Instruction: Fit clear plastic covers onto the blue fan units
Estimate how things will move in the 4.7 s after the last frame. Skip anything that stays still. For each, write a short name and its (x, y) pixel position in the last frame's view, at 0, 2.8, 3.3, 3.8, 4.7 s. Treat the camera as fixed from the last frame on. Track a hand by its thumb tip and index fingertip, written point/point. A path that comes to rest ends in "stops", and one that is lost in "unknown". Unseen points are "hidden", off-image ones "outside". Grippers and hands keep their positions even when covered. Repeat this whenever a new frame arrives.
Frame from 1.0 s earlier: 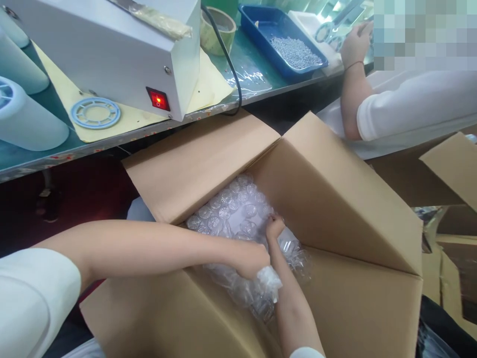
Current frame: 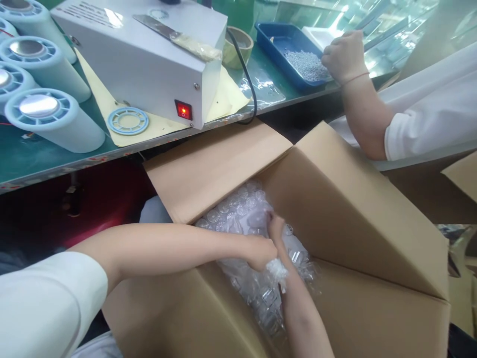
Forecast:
crumpled bunch of thin plastic wrap: (268, 273) hidden (233, 338) (231, 337) (221, 324)
right hand: (265, 211)/(267, 211) (232, 281)/(222, 289) (214, 218)/(216, 216) (207, 218)/(209, 216) (236, 231)/(238, 234)

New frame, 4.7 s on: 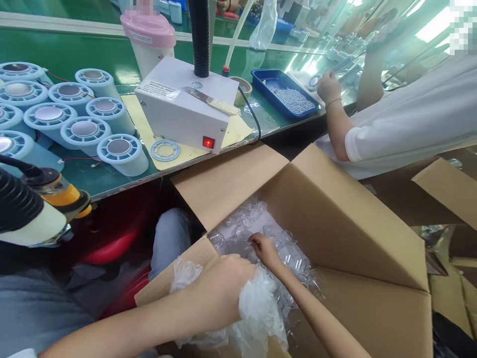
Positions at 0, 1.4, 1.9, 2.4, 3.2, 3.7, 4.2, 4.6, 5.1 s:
crumpled bunch of thin plastic wrap: (250, 308) (245, 260) (244, 270) (238, 275) (237, 275) (236, 269) (240, 268) (239, 268) (241, 272)
left hand: (250, 296)/(244, 302) (247, 238)/(251, 237) (254, 246)/(259, 253) (249, 255)/(256, 260) (247, 258)/(248, 258) (253, 247)/(254, 244) (249, 245)/(252, 250) (249, 248)/(250, 255) (246, 249)/(250, 251)
right hand: (245, 240)/(247, 242) (250, 230)/(251, 226) unknown

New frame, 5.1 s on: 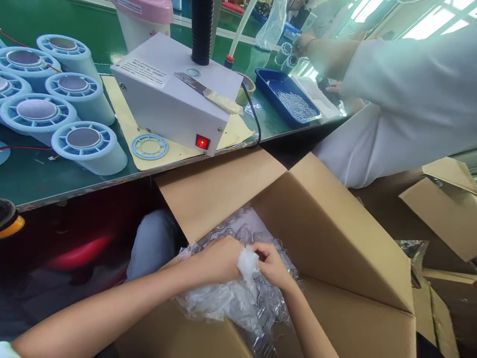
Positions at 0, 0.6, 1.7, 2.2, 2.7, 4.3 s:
crumpled bunch of thin plastic wrap: (230, 293) (226, 293) hidden (221, 297) (220, 295) (224, 293)
left hand: (236, 266)/(241, 268) (236, 277)/(236, 279) unknown
right hand: (245, 250)/(245, 255) (240, 225)/(243, 219) (225, 221)/(225, 219) (224, 217)/(224, 216) (239, 223)/(241, 222) unknown

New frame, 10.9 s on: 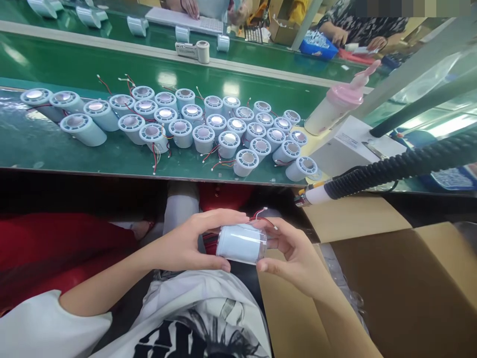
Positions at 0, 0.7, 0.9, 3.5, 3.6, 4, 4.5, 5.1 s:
blue cylindrical fan unit: (240, 244) (239, 245) (240, 245) (222, 66) stops
clear plastic cover: (247, 245) (246, 246) (247, 247) (222, 66) stops
blue cylindrical fan unit: (245, 162) (245, 162) (245, 162) (248, 156) (248, 157) (250, 179) (233, 243) (247, 231)
clear plastic cover: hidden hidden hidden hidden hidden hidden (263, 224) (253, 231)
left hand: (226, 272)/(247, 219) (226, 269)/(247, 222) (225, 269)/(246, 223) (252, 143)/(226, 143) (257, 154)/(230, 150) (243, 185)/(242, 167) (249, 233)/(248, 234) (248, 258)/(259, 218)
right hand: (254, 262)/(253, 226) (260, 235)/(253, 231) (260, 221)/(249, 235) unknown

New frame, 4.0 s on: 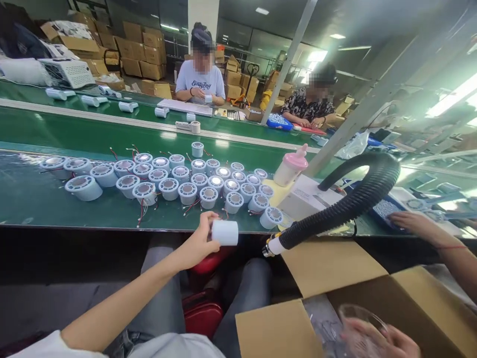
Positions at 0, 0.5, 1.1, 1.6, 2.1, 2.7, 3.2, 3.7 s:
blue cylindrical fan unit: (224, 233) (206, 302) (219, 287) (219, 289) (218, 295) (218, 298) (218, 299) (217, 294)
clear plastic cover: hidden (237, 279) (226, 288) (225, 291) (224, 297) (224, 301) (225, 301) (224, 296)
left hand: (219, 238)/(220, 220) (221, 289)/(222, 291) (220, 321)/(233, 272) (215, 319)/(230, 264) (208, 332)/(229, 269) (205, 329)/(228, 272) (202, 331)/(226, 273) (204, 322)/(224, 269)

